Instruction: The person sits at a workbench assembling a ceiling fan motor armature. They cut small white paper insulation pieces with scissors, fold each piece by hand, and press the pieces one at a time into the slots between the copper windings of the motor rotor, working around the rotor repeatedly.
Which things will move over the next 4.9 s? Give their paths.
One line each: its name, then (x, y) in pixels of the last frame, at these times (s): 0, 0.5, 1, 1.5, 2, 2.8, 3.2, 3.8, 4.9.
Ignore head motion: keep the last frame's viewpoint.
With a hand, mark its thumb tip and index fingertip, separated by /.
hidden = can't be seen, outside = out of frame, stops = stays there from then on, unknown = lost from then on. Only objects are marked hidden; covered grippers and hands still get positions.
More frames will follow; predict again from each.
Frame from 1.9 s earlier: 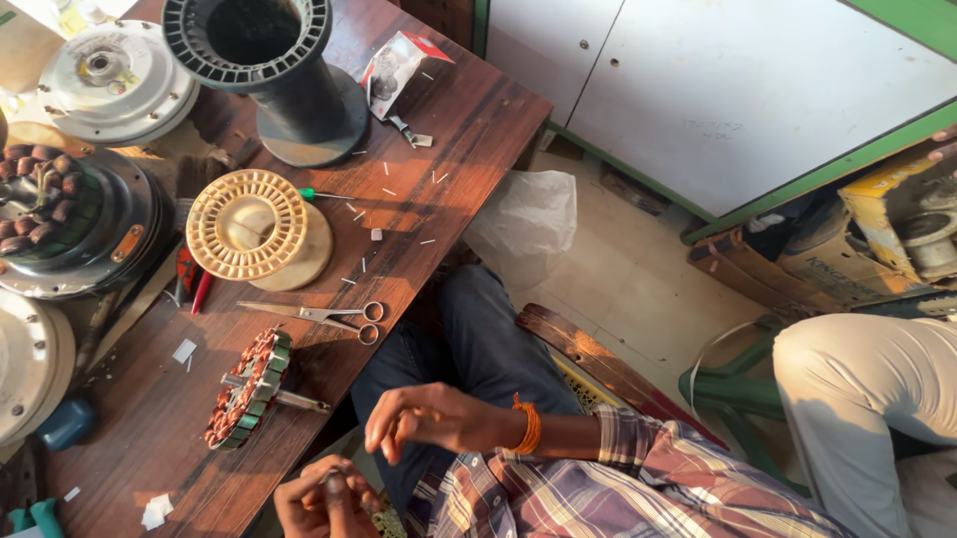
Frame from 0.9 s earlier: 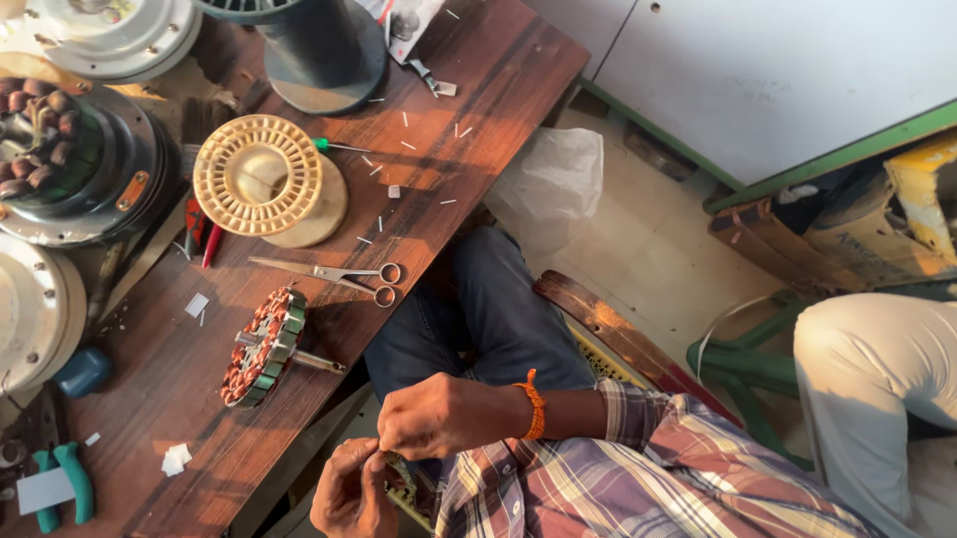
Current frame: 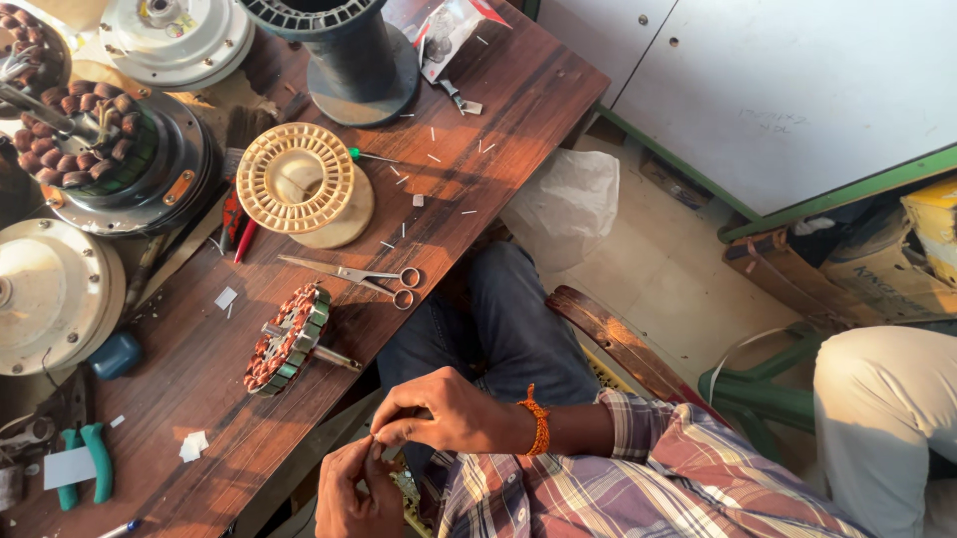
small white insulation paper piece: hidden (381, 446) (700, 173) (660, 188) (600, 251) (467, 396) (481, 377) (501, 351) (499, 325)
left hand: (372, 440)/(366, 437) (376, 448)/(371, 438) (421, 507)/(408, 486) outside outside (473, 406)/(457, 388) (468, 418)/(452, 419) (352, 412)/(299, 386) (322, 342)/(213, 326)
right hand: (385, 439)/(380, 428) (393, 441)/(385, 431) (693, 157)/(691, 150) (662, 174)/(654, 154) (590, 241)/(590, 242) (446, 400)/(423, 405) (446, 415)/(447, 412) (500, 348)/(506, 347) (503, 323)/(499, 313)

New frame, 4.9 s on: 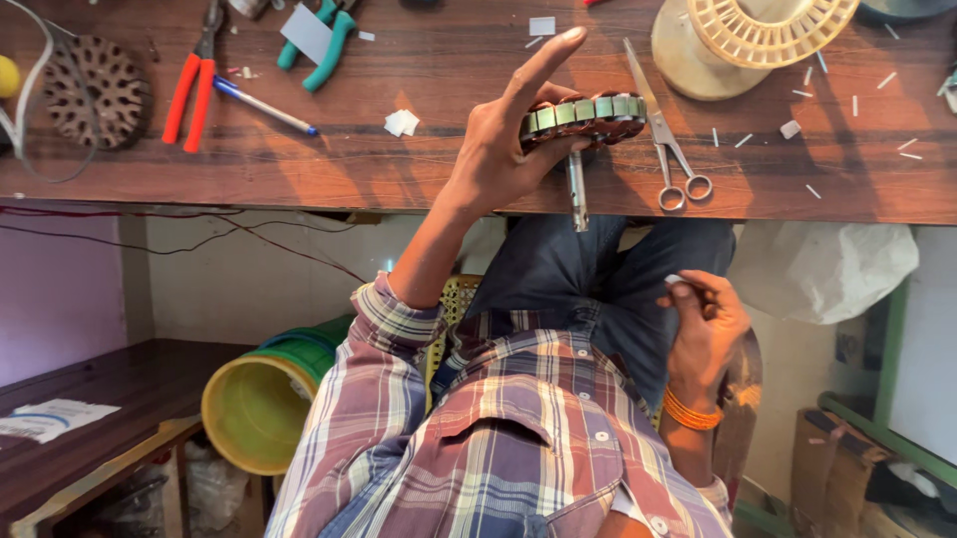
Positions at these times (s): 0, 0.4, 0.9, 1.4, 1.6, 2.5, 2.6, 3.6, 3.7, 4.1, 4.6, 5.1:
copper-wound motor rotor with shaft: (583, 118) (612, 114) (602, 110) (608, 107) (609, 102) (608, 98) (609, 97) (614, 114) (614, 113) (620, 111) (620, 112) (603, 162)
small white insulation paper piece: (673, 279) (714, 230) (616, 157) (628, 148) (626, 150) (641, 106) (640, 105) (638, 121) (635, 122) (636, 122) (632, 116) (615, 175)
left hand: (585, 144)/(568, 33) (616, 133)/(627, 60) (615, 135)/(608, 18) (616, 135)/(618, 15) (617, 132)/(633, 57) (622, 117)/(639, 63) (626, 117)/(641, 63) (624, 128)/(629, 86) (623, 128)/(630, 90) (625, 127)/(635, 85) (603, 160)/(628, 81) (611, 184)/(606, 124)
right hand: (679, 282)/(685, 272) (713, 223)/(727, 222) (624, 144)/(634, 148) (633, 143)/(650, 139) (629, 149)/(646, 142) (659, 107)/(655, 97) (656, 104)/(653, 96) (648, 127)/(657, 116) (649, 128)/(652, 118) (654, 133)/(648, 118) (644, 140)/(631, 113) (611, 182)/(620, 129)

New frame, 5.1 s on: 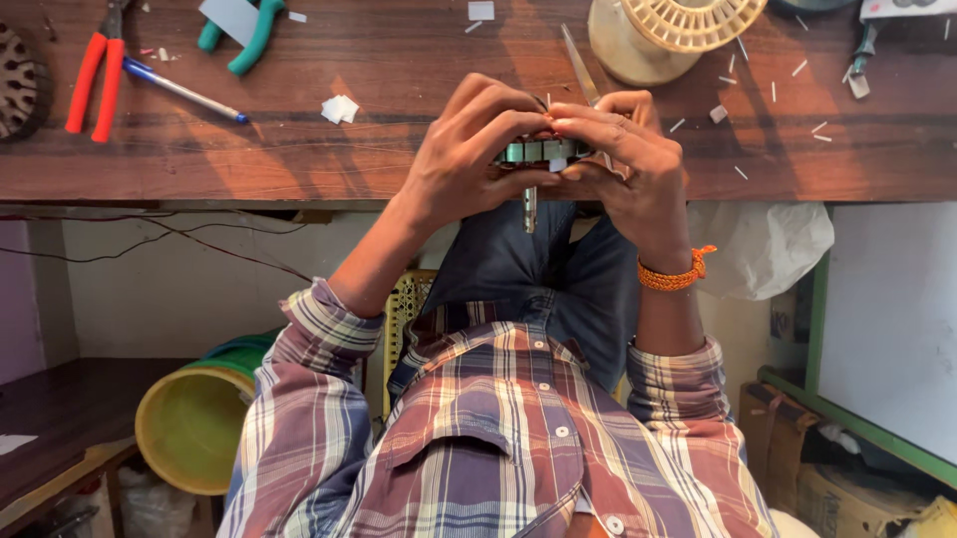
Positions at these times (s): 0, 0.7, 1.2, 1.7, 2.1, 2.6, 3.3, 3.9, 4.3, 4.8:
copper-wound motor rotor with shaft: (541, 149) (539, 154) (531, 153) (540, 120) (551, 112) (527, 102) stops
steel scissors: (585, 81) (585, 81) (585, 81) (585, 81) (577, 144) (584, 140) (643, 176) (583, 287) (529, 297) (608, 291)
left hand: (555, 174)/(546, 114) (556, 180)/(536, 137) (555, 177)/(528, 139) (534, 146)/(530, 105) (544, 144)/(562, 99) (384, 158)/(341, 101) (318, 215)/(326, 195) (514, 240)/(514, 230) (515, 241)/(515, 238) (513, 248)/(515, 251)
right hand: (554, 172)/(559, 119) (550, 190)/(556, 132) (549, 174)/(561, 131) (624, 169)/(630, 154) (611, 171)/(637, 153) (626, 185)/(649, 171) (666, 234)/(695, 178) (560, 350)/(553, 308) (533, 374)/(514, 330) (597, 353)/(584, 315)

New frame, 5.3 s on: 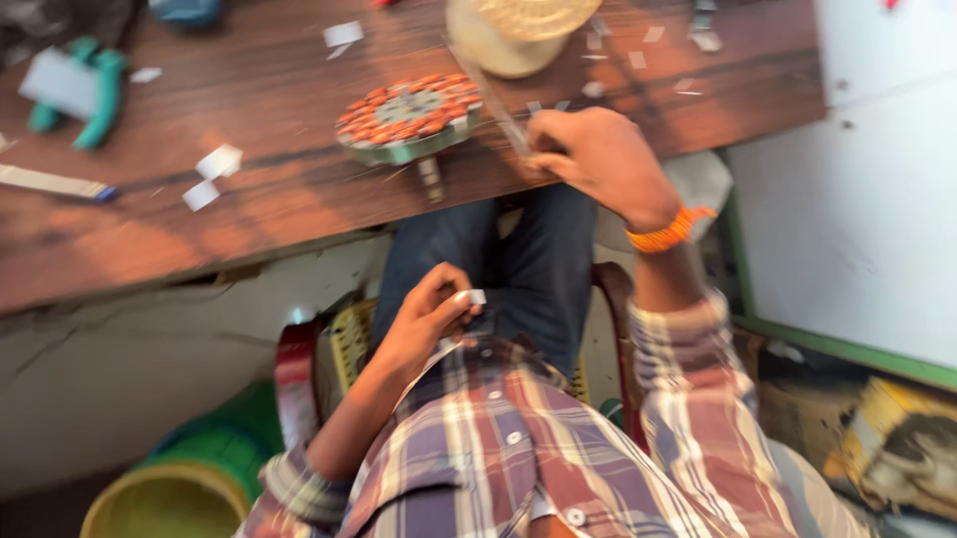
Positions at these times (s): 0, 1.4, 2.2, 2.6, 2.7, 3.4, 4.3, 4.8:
steel scissors: (505, 123) (484, 110) stops
small white insulation paper piece: (476, 297) hidden (441, 251) (443, 252) (437, 257) (434, 267) (439, 270) (444, 297)
left hand: (464, 294)/(464, 295) (411, 281)/(412, 285) (444, 255)/(438, 249) (437, 260)/(436, 250) (434, 261)/(433, 250) (432, 269)/(429, 266) (439, 289)/(435, 270) (438, 312)/(426, 302)
right hand: (544, 164)/(536, 147) (434, 293)/(436, 276) (450, 252)/(450, 235) (451, 252)/(448, 241) (448, 257)/(446, 248) (445, 273)/(442, 262) (453, 265)/(452, 259) (450, 287)/(453, 286)

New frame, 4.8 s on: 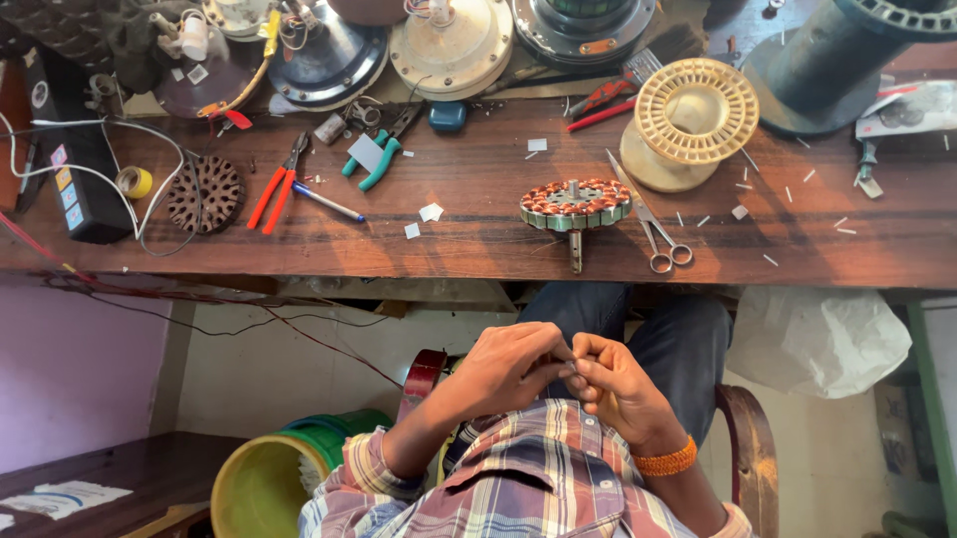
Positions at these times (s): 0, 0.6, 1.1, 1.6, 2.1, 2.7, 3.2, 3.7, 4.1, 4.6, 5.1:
copper-wound motor rotor with shaft: (574, 206) (574, 206) (574, 206) (578, 183) (585, 200) (591, 200) (594, 203) (593, 185) (593, 188) (583, 198) (588, 207)
small white insulation paper piece: (573, 363) (652, 397) (717, 381) (711, 391) (715, 397) (677, 374) (695, 294) (604, 225) (604, 225) (599, 230) (611, 203)
left hand: (566, 371)/(558, 359) (563, 385)/(578, 339) (556, 276)/(578, 228) (576, 200)/(546, 136) (589, 222)/(594, 166) (591, 215)/(584, 136) (597, 217)/(606, 169) (606, 196)/(601, 161) (604, 200)/(599, 162) (601, 212)/(607, 169) (603, 223)/(607, 183)
right hand: (579, 358)/(580, 360) (655, 390)/(651, 384) (720, 383)/(725, 383) (717, 387)/(722, 384) (720, 394)/(726, 390) (681, 369)/(685, 359) (694, 285)/(709, 283) (610, 220)/(616, 224) (609, 219)/(616, 219) (601, 226)/(615, 225) (620, 199)/(627, 196)

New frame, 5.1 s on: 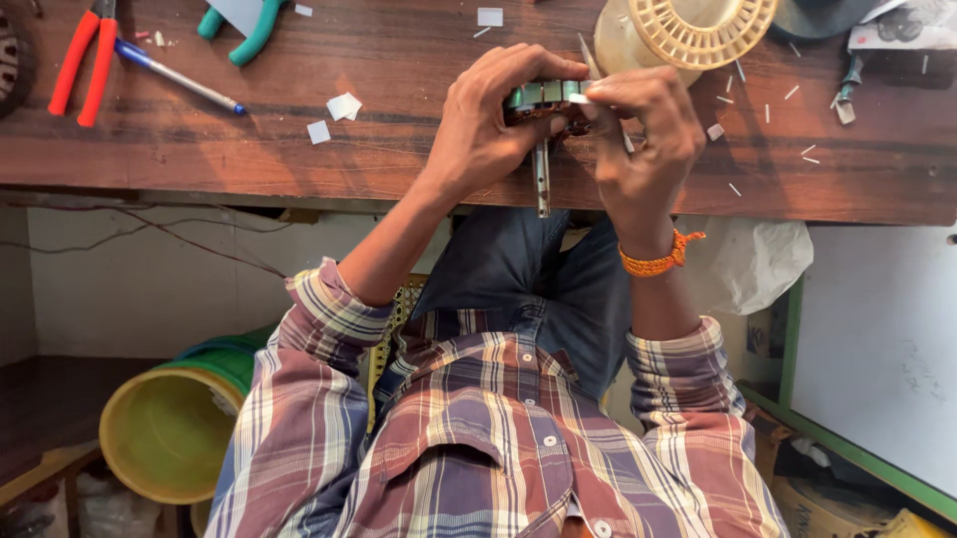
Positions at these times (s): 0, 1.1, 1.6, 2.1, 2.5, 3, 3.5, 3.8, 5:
copper-wound motor rotor with shaft: (547, 102) (542, 94) (570, 110) (569, 109) (563, 116) (553, 136) (548, 142) (549, 153) (548, 159)
small white insulation paper piece: (577, 99) (570, 96) (577, 121) (575, 124) (574, 127) (563, 151) (552, 157) (550, 176) hidden
left hand: (562, 125)/(574, 70) (562, 109)/(569, 18) (566, 125)/(581, 86) (555, 143)/(582, 80) (577, 152)/(573, 85) (563, 159)/(541, 106) (561, 162)/(531, 119) (560, 178)/(530, 138) (541, 201)/(552, 153)
right hand: (588, 93)/(600, 92) (588, 107)/(589, 90) (593, 133)/(593, 118) (592, 134)/(580, 112) (565, 137)/(595, 80) (557, 163)/(573, 108) (555, 168)/(564, 119) (565, 172)/(577, 115) (560, 183)/(574, 129)

